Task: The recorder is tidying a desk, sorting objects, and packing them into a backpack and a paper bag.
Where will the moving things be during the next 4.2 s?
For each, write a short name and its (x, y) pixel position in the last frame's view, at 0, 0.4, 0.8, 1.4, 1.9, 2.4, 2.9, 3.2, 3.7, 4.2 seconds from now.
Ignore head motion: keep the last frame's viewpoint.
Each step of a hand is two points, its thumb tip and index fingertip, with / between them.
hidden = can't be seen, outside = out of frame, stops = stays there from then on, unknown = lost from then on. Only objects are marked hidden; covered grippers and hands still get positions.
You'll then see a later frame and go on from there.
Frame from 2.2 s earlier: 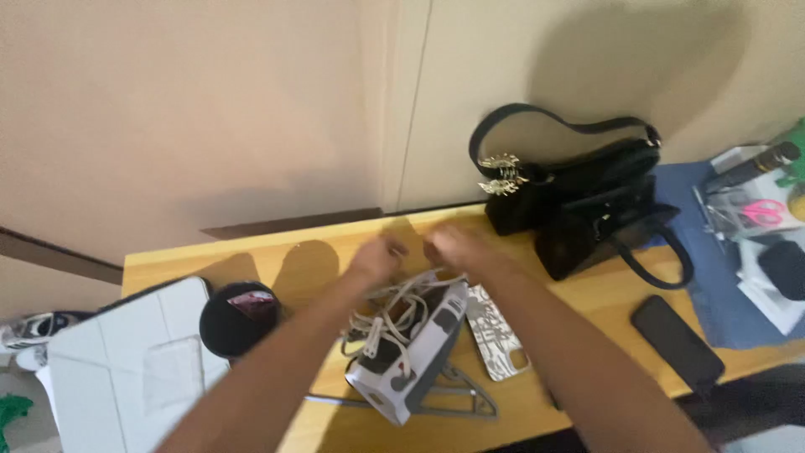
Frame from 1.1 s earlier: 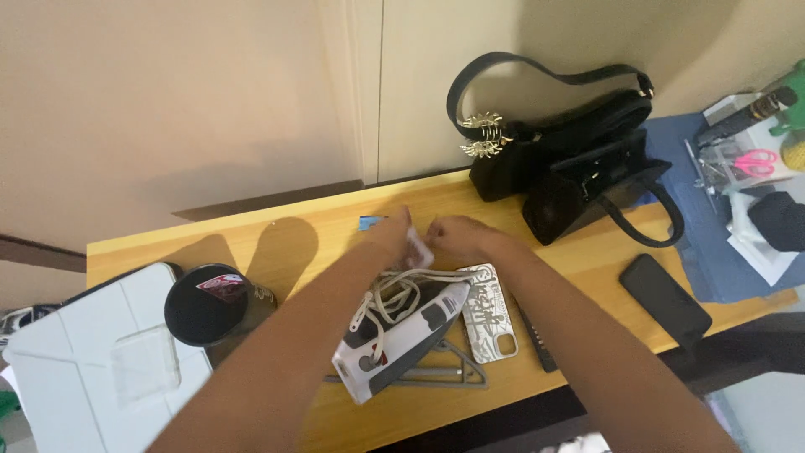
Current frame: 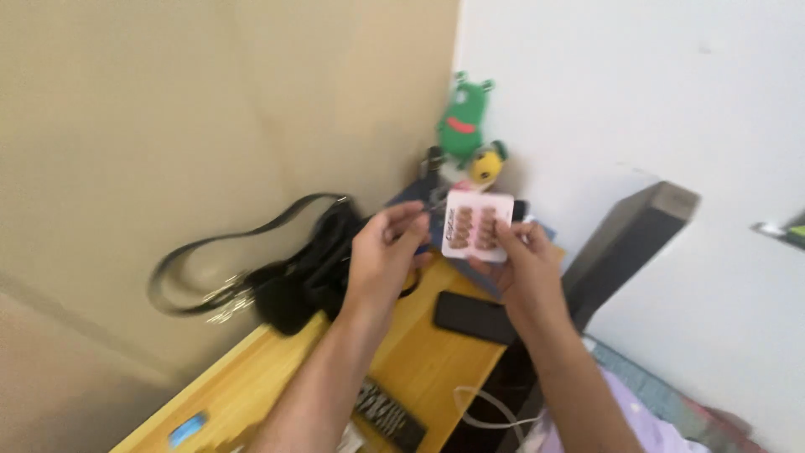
pink card of hair clips: (478, 226) (474, 240) (616, 246) stops
black smartphone: (475, 317) (475, 317) (475, 317) (482, 268) (495, 257) (571, 258) stops
white and grey clothes iron: (305, 392) (305, 392) (305, 392) (305, 392) (305, 392) (342, 418) (358, 419) (357, 416) (330, 380) (251, 272)
left hand: (421, 218)/(420, 209) (404, 238)/(411, 228) (358, 247)/(365, 239) (373, 270)/(381, 259) (359, 292)/(368, 281) (366, 386)/(341, 352) (372, 402)/(354, 347) (355, 416)/(347, 358) (334, 360)/(322, 337) (268, 263)/(255, 237)
right hand: (506, 224)/(505, 232) (487, 243)/(484, 245) (477, 237)/(492, 232) (480, 293)/(469, 271) (471, 268)/(476, 259) (439, 297)/(453, 296) (421, 311)/(430, 305) (428, 306)/(426, 311) (430, 292)/(428, 296) (351, 266)/(354, 264)

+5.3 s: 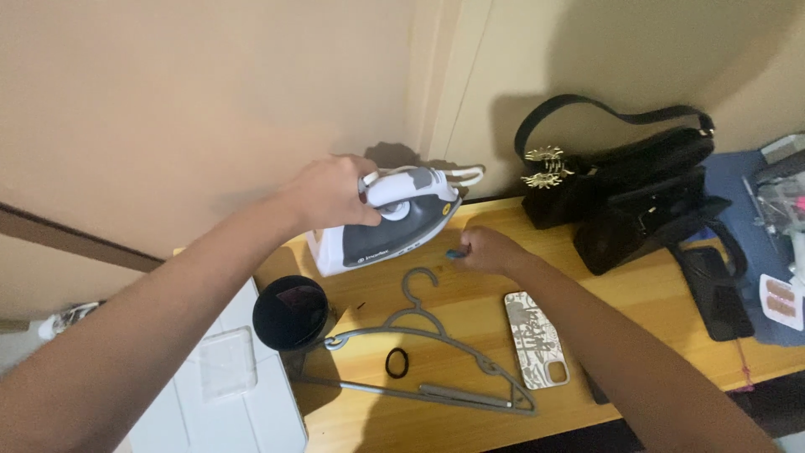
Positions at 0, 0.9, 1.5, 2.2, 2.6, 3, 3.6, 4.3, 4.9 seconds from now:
white and grey clothes iron: (386, 220) (398, 258) (436, 241) stops
small blue wrapper: (455, 253) (390, 348) (541, 281) (626, 353) (493, 311) (497, 320) (474, 303) (642, 222) (572, 163)
black remote control: (595, 388) (595, 388) (595, 388) (595, 388) (595, 388) (578, 340) (610, 303) (672, 236) (634, 171)
left hand: (373, 222)/(371, 191) (382, 255)/(405, 226) (465, 232)/(467, 178) (519, 252)/(516, 238) (458, 269)/(456, 261) (461, 280)/(460, 277) (442, 277)/(444, 274) (522, 225)/(517, 223) (502, 197)/(497, 192)
right hand: (453, 265)/(465, 255) (402, 349)/(392, 328) (520, 245)/(513, 241) (536, 245)/(524, 242) (537, 293)/(555, 275) (553, 335)/(577, 304) (596, 319)/(612, 278) (644, 255)/(668, 227) (618, 189)/(638, 156)

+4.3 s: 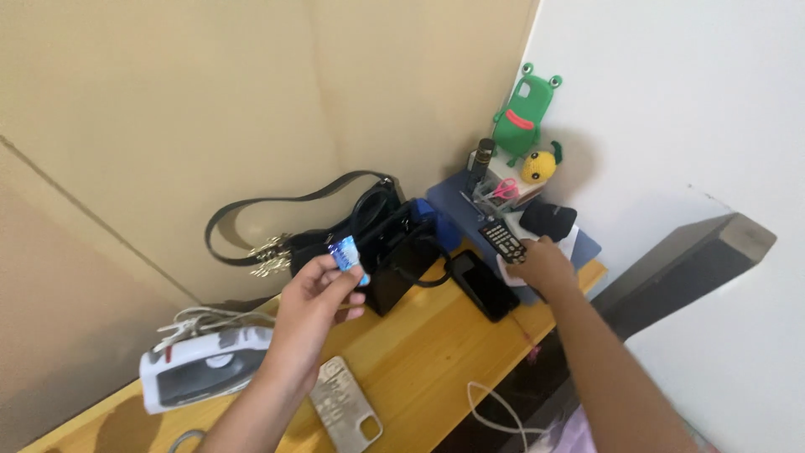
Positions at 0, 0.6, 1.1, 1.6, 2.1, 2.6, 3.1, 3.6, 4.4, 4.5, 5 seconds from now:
small blue wrapper: (348, 258) (343, 238) (359, 208) (285, 281) (263, 306) (296, 286) (342, 289) (334, 245) (393, 216) (383, 218) (410, 210)
black remote control: (512, 252) (482, 205) (520, 185) (441, 233) stops
silver patterned phone case: (345, 405) (345, 405) (345, 405) (345, 405) (405, 349) (397, 313) (301, 412) (297, 289) (560, 203) (562, 197) (552, 193)
left hand: (355, 271)/(356, 270) (349, 249)/(349, 246) (368, 223)/(366, 219) (296, 294)/(293, 291) (273, 318)/(270, 314) (304, 304)/(301, 294) (352, 314)/(349, 297) (344, 252)/(350, 240) (402, 215)/(399, 219) (391, 218)/(390, 223) (418, 209)/(414, 213)
right hand: (507, 271)/(521, 244) (480, 220)/(489, 191) (514, 187)/(520, 168) (442, 228)/(447, 212) (395, 357)/(425, 291) (402, 285)/(401, 266) (391, 299)/(402, 261) (469, 226)/(464, 207) (582, 192)/(583, 181) (584, 187)/(584, 177) (572, 192)/(573, 182)

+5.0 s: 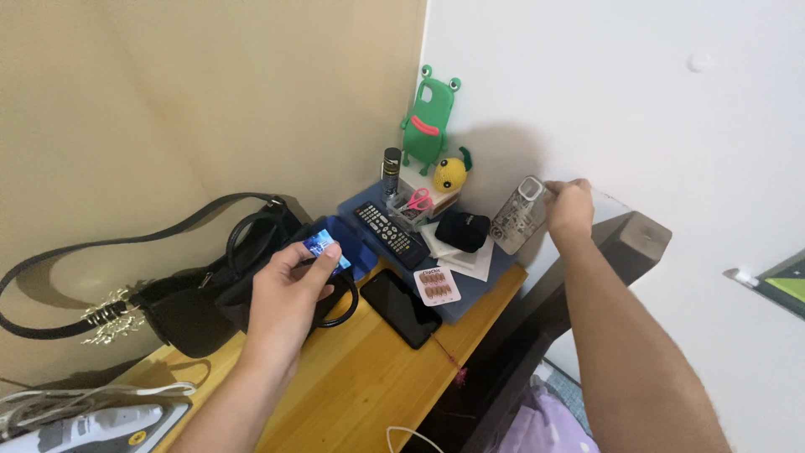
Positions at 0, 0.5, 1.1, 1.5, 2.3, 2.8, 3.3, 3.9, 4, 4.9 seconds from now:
small blue wrapper: (324, 248) (322, 241) (328, 254) (229, 289) outside outside outside hidden hidden hidden
silver patterned phone case: (519, 215) (512, 213) outside stops
grey stylus pen: hidden hidden hidden hidden outside (337, 400) (474, 318) (420, 324) (390, 333) (378, 406)
left hand: (333, 249)/(333, 250) (330, 243)/(331, 244) (332, 254)/(336, 255) (235, 292)/(244, 285) outside outside outside outside outside outside
right hand: (547, 202)/(548, 189) (544, 206)/(533, 186) (549, 193)/(553, 164) (348, 333)/(336, 310) outside (304, 424)/(312, 412) (481, 339)/(480, 325) (430, 344)/(427, 369) (394, 350)/(393, 374) (359, 432)/(341, 437)

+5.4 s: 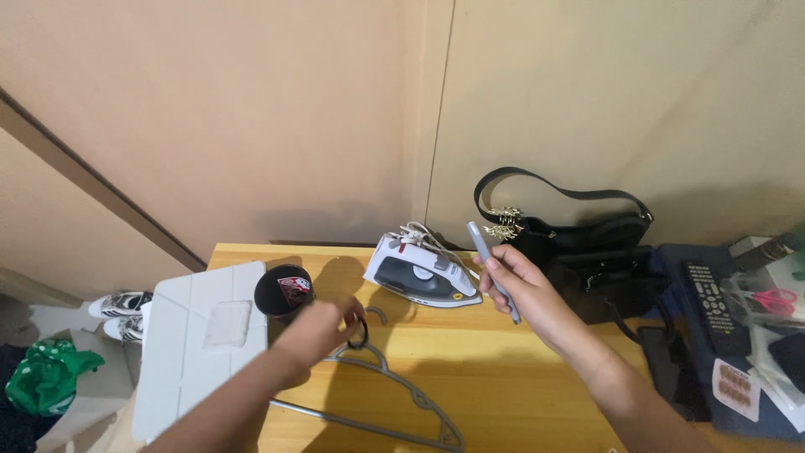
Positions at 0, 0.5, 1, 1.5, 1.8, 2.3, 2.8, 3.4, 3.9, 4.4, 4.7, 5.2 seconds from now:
grey stylus pen: (494, 272) (479, 262) (510, 271) (609, 268) (590, 279) (611, 281) (528, 200) (318, 323) (289, 310) (267, 328) (269, 304) (296, 296)
black hair tie: (357, 333) (430, 298) (522, 287) (588, 278) (574, 288) (572, 295) stops
small clear plastic box: (228, 323) (228, 323) (228, 323) (228, 323) (228, 323) (228, 323) (228, 323) (228, 323) (228, 323) (115, 374) (150, 338) (177, 330)
tablet in light grey cover: (201, 350) (201, 350) (201, 350) (201, 350) (201, 350) (201, 350) (201, 350) (201, 350) (201, 350) (201, 350) (201, 350) (230, 328)
left hand: (356, 329)/(358, 321) (423, 292)/(415, 286) (474, 290)/(466, 279) (433, 263)/(437, 258) (432, 244)/(441, 238) (412, 237)/(420, 232) (291, 275)/(308, 281) outside (105, 395)/(91, 399) (196, 359)/(167, 330) (241, 339)/(199, 304) (216, 316)/(192, 324)
right hand: (491, 260)/(474, 263) (453, 285)/(454, 272) (490, 285)/(501, 283) (593, 273)/(603, 280) (578, 285)/(580, 297) (594, 289)/(606, 293) (520, 212)/(511, 213) (283, 321)/(269, 309) (252, 311)/(253, 313) (249, 348)/(261, 351) (246, 319)/(263, 324) (289, 309)/(302, 311)

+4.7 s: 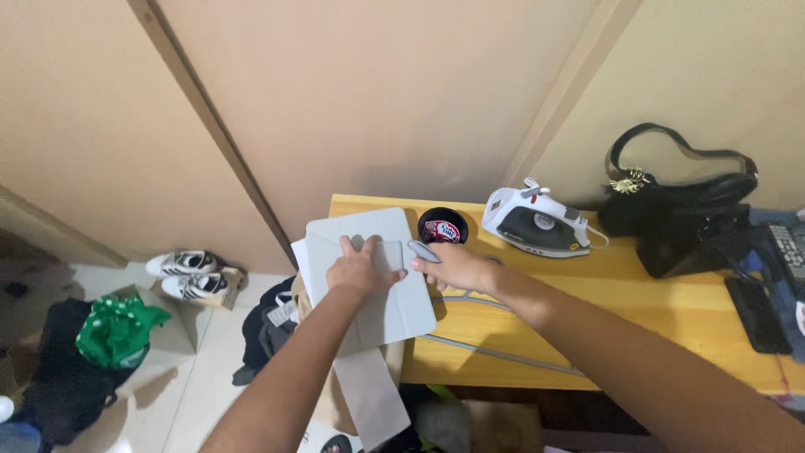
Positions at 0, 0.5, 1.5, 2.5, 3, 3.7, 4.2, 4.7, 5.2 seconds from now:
small blue wrapper: hidden hidden (319, 338) (364, 263) (629, 318) (728, 372) (770, 355) (759, 357) (729, 368)
grey stylus pen: (433, 257) (444, 256) (443, 282) (620, 265) outside outside outside outside outside
small clear plastic box: (384, 258) (398, 246) (355, 297) hidden outside outside outside outside outside
tablet in light grey cover: (371, 279) (381, 268) (373, 286) (500, 241) outside outside outside outside outside
left hand: (407, 280)/(370, 238) (375, 252)/(349, 253) (322, 292)/(325, 307) (379, 204)/(390, 221) (682, 269)/(675, 290) (773, 334)/(765, 349) outside (794, 337)/(790, 349) (758, 349)/(753, 360)
right hand: (413, 264)/(420, 273) (437, 266)/(443, 271) (405, 276)/(415, 272) (578, 223)/(559, 221) outside outside outside outside outside

